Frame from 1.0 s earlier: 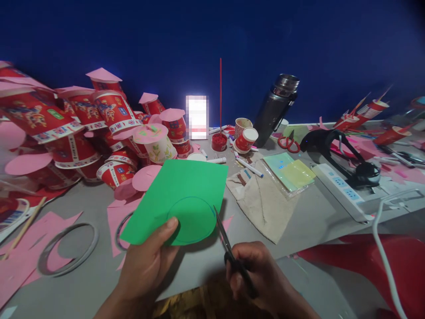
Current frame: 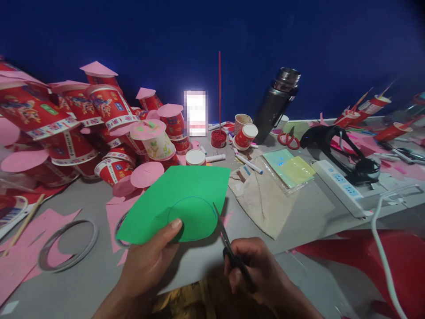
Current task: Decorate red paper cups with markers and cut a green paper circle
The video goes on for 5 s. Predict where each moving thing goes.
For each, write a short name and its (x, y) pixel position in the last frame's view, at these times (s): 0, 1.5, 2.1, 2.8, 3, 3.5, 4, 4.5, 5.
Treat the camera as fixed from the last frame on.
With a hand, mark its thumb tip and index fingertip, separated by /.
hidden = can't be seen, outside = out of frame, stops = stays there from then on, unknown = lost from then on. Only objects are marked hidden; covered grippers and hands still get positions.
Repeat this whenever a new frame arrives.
black-handled scissors: (230, 249) (227, 254) (226, 255) (225, 257) (225, 259) (225, 259) (226, 261) stops
green paper sheet: (179, 194) hidden (182, 189) (188, 192) (187, 193) (192, 196) (191, 197) (191, 197) (191, 200)
green paper circle: (192, 218) hidden (186, 222) (187, 228) (184, 227) (186, 230) (184, 232) (184, 235) (182, 238)
right hand: (223, 278)/(229, 282) (221, 283)/(230, 286) (221, 285)/(228, 287) (221, 289)/(230, 289) (220, 290)/(231, 291) (218, 291)/(230, 292) stops

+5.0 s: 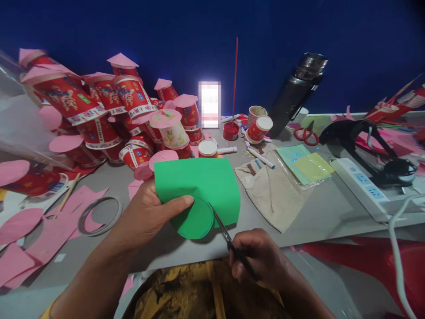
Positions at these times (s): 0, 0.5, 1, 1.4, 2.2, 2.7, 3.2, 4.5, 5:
green paper sheet: (203, 185) (204, 185) (204, 187) (205, 188) (204, 192) (205, 194) (215, 186) (217, 190) (218, 194)
green paper circle: (194, 218) (192, 219) (189, 223) (189, 225) (188, 227) (187, 229) (195, 220) (189, 225) (188, 228)
left hand: (197, 197)/(195, 192) (199, 198)/(198, 201) (201, 200)/(202, 206) (204, 204)/(208, 200) (202, 211)/(199, 218) (201, 215)/(197, 220) (195, 198)/(196, 192) (203, 202)/(186, 217) (203, 208)/(189, 220)

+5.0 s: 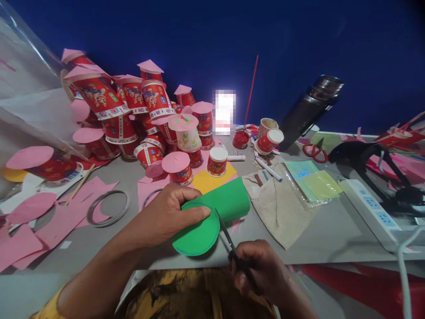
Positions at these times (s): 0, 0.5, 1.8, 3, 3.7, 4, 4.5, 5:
green paper sheet: (228, 200) (226, 203) (228, 220) (234, 227) (234, 228) (231, 227) (233, 229) (230, 226)
green paper circle: (196, 230) (193, 231) (191, 238) (195, 229) (194, 231) (193, 233) (191, 237) (188, 240)
left hand: (212, 212)/(196, 223) (210, 215)/(198, 226) (207, 226)/(188, 227) (209, 219)/(195, 225) (208, 225)/(196, 228) (209, 225)/(197, 228) (210, 225)/(202, 232) (207, 229)/(198, 233)
right hand: (226, 279)/(239, 285) (222, 280)/(236, 285) (221, 291)/(238, 289) (220, 280)/(235, 289) (220, 279)/(236, 292) (220, 282)/(237, 291) (220, 283)/(236, 296) (224, 283)/(237, 293)

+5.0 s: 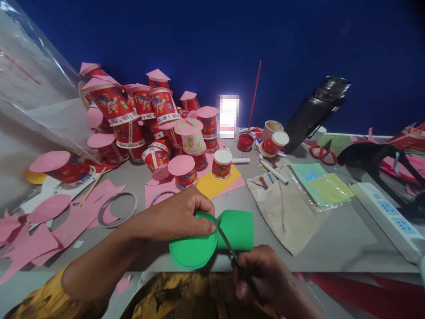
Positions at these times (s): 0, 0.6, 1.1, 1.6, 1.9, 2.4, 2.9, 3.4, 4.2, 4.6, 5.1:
black-handled scissors: (234, 257) (235, 256) (235, 257) (235, 259) (235, 259) (263, 238) (297, 195) (296, 203) (290, 206) (283, 205) (287, 210)
green paper sheet: (236, 229) (231, 224) (231, 225) (230, 226) (232, 222) (220, 241) stops
green paper circle: (194, 242) (197, 235) (195, 240) (195, 239) (196, 240) (203, 233) (229, 205) (232, 205) (233, 204) (231, 196) (227, 193)
left hand: (212, 231)/(203, 236) (215, 221)/(201, 231) (214, 228)/(194, 231) (212, 228)/(199, 233) (214, 229)/(206, 236) (220, 219)/(205, 226) (232, 190)/(227, 207) (234, 218)/(236, 205) (226, 195)/(230, 199) (223, 183)/(231, 185) (218, 182)/(231, 183)
right hand: (230, 289)/(243, 299) (232, 289)/(242, 290) (229, 290)/(243, 291) (231, 288)/(243, 292) (231, 289)/(243, 293) (253, 259)/(260, 263) (291, 201)/(298, 211) (293, 205)/(306, 200) (296, 215)/(301, 216) (288, 215)/(287, 214) (246, 183)/(240, 184)

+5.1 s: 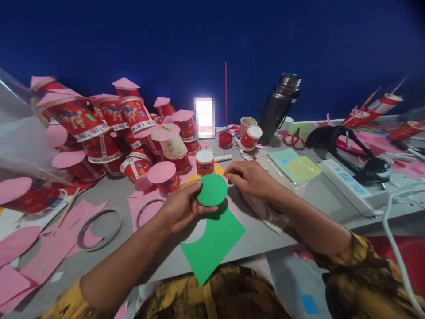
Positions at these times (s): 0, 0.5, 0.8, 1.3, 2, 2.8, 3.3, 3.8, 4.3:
left hand: (203, 182)/(215, 180) (209, 182)/(215, 184) (206, 177)/(216, 180) (216, 189)/(217, 193) (217, 190)/(208, 183) (215, 190)/(208, 187) (215, 191)/(208, 189) (217, 197)/(213, 190) (212, 203)/(213, 188)
right hand: (229, 178)/(224, 180) (218, 191)/(215, 185) (221, 185)/(221, 188) (217, 190)/(220, 189) (219, 189)/(220, 183) (215, 194)/(218, 186) (217, 195)/(230, 196) (217, 198)/(228, 197) (219, 201)/(227, 199)

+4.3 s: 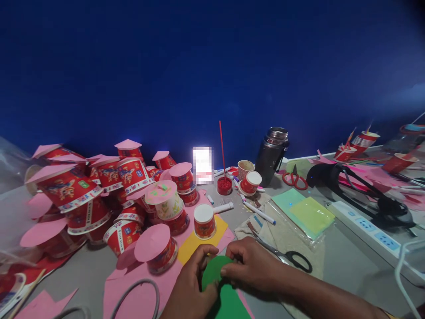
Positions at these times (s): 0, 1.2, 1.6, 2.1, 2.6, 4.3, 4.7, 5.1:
black-handled scissors: (284, 257) (284, 257) (284, 257) (284, 257) (284, 257) (293, 247) (287, 255) (280, 297)
green paper circle: (217, 271) (222, 269) (223, 269) (223, 267) (219, 265) (218, 262) (218, 261) (209, 247)
left hand: (218, 282)/(218, 256) (224, 277)/(218, 246) (224, 277)/(219, 246) (223, 276)/(219, 246) (217, 272)/(215, 242) (217, 261)/(211, 271) (217, 261)/(213, 268) (209, 251)/(204, 256)
right hand: (226, 276)/(237, 274) (233, 275)/(219, 255) (233, 275)/(218, 253) (235, 272)/(219, 252) (230, 261)/(226, 250) (299, 257)/(296, 257) (284, 270)/(282, 261) outside

